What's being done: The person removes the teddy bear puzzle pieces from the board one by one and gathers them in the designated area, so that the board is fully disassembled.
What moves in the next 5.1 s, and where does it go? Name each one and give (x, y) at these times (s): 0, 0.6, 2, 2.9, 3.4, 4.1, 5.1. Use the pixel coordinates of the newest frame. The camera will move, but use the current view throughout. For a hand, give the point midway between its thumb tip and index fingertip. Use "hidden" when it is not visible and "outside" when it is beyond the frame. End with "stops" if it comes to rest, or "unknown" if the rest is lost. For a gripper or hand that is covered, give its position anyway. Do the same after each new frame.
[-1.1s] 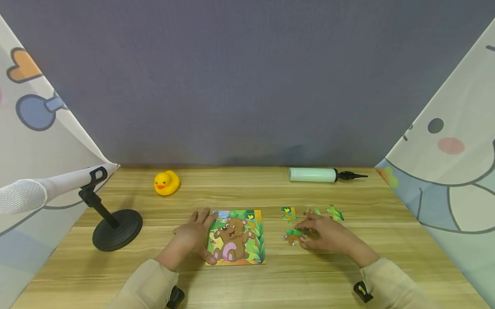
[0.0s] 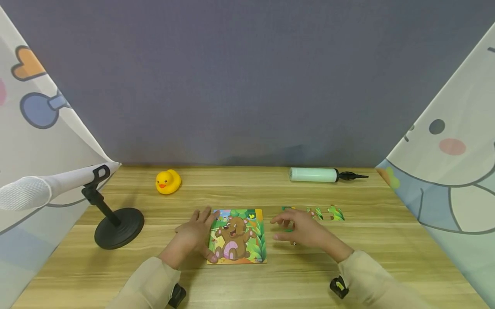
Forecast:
brown bear-face puzzle piece: (237, 232) (237, 232) (237, 232) (237, 231) (238, 229) (241, 228) (264, 229)
right hand: (272, 234) (245, 230) (239, 240) (240, 239) (240, 239) (243, 234) (265, 232)

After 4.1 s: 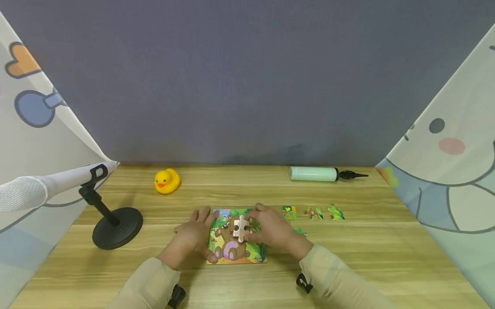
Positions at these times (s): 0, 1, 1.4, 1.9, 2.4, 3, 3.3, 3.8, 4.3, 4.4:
brown bear-face puzzle piece: (241, 228) (265, 229) (286, 229) (314, 229) (323, 236) stops
right hand: (243, 234) (265, 232) (289, 231) (319, 235) (328, 242) (329, 243) (323, 235) (293, 237) (267, 242) (261, 245)

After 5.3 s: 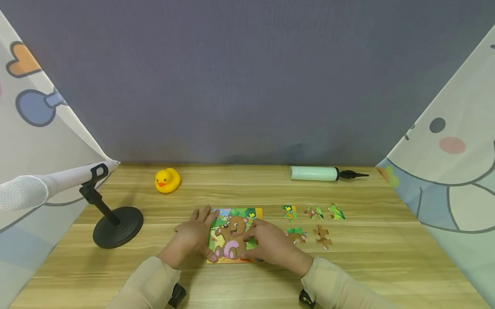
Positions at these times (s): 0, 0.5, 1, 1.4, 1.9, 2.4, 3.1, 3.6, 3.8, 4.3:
pink belly and foot puzzle piece: (237, 251) (237, 252) (239, 248) (242, 242) (242, 240) (243, 237) (270, 232) (300, 230) (312, 231) (333, 232)
right hand: (240, 256) (241, 257) (243, 253) (245, 250) (247, 250) (247, 245) (276, 237) (307, 235) (320, 237) (344, 239)

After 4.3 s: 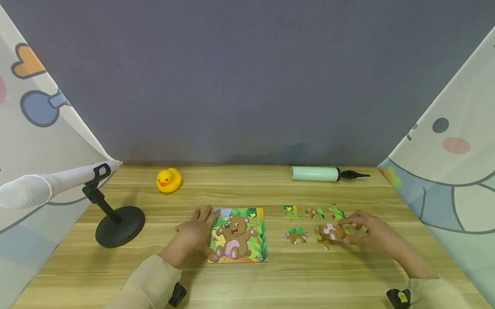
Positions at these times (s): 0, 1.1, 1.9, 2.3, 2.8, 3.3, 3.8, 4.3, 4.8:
pink belly and foot puzzle piece: (334, 232) (345, 235) stops
right hand: (345, 239) (351, 236) (293, 223) (269, 222) (243, 225) (229, 230) (223, 234) (224, 226) (225, 227)

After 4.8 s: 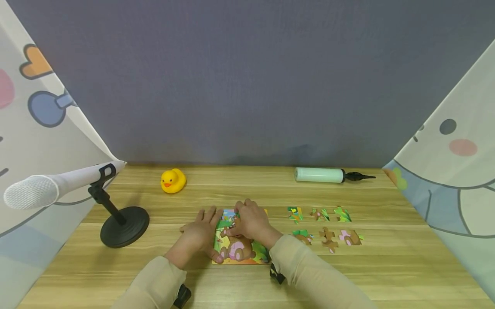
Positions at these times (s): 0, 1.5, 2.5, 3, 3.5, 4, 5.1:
blue and green corner puzzle piece: (227, 217) (231, 220) (241, 224) (255, 226) (283, 236) (301, 252) (305, 259)
right hand: (229, 228) (234, 232) (243, 231) (258, 233) (288, 243) (307, 260) (310, 266)

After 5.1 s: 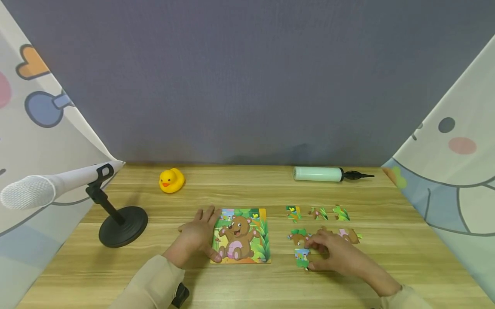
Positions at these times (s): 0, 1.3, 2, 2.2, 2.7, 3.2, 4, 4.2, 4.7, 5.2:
right hand: (308, 265) (253, 243) (232, 236) (230, 241) (228, 243) (229, 244) (226, 244) (226, 245) (227, 244) (232, 233)

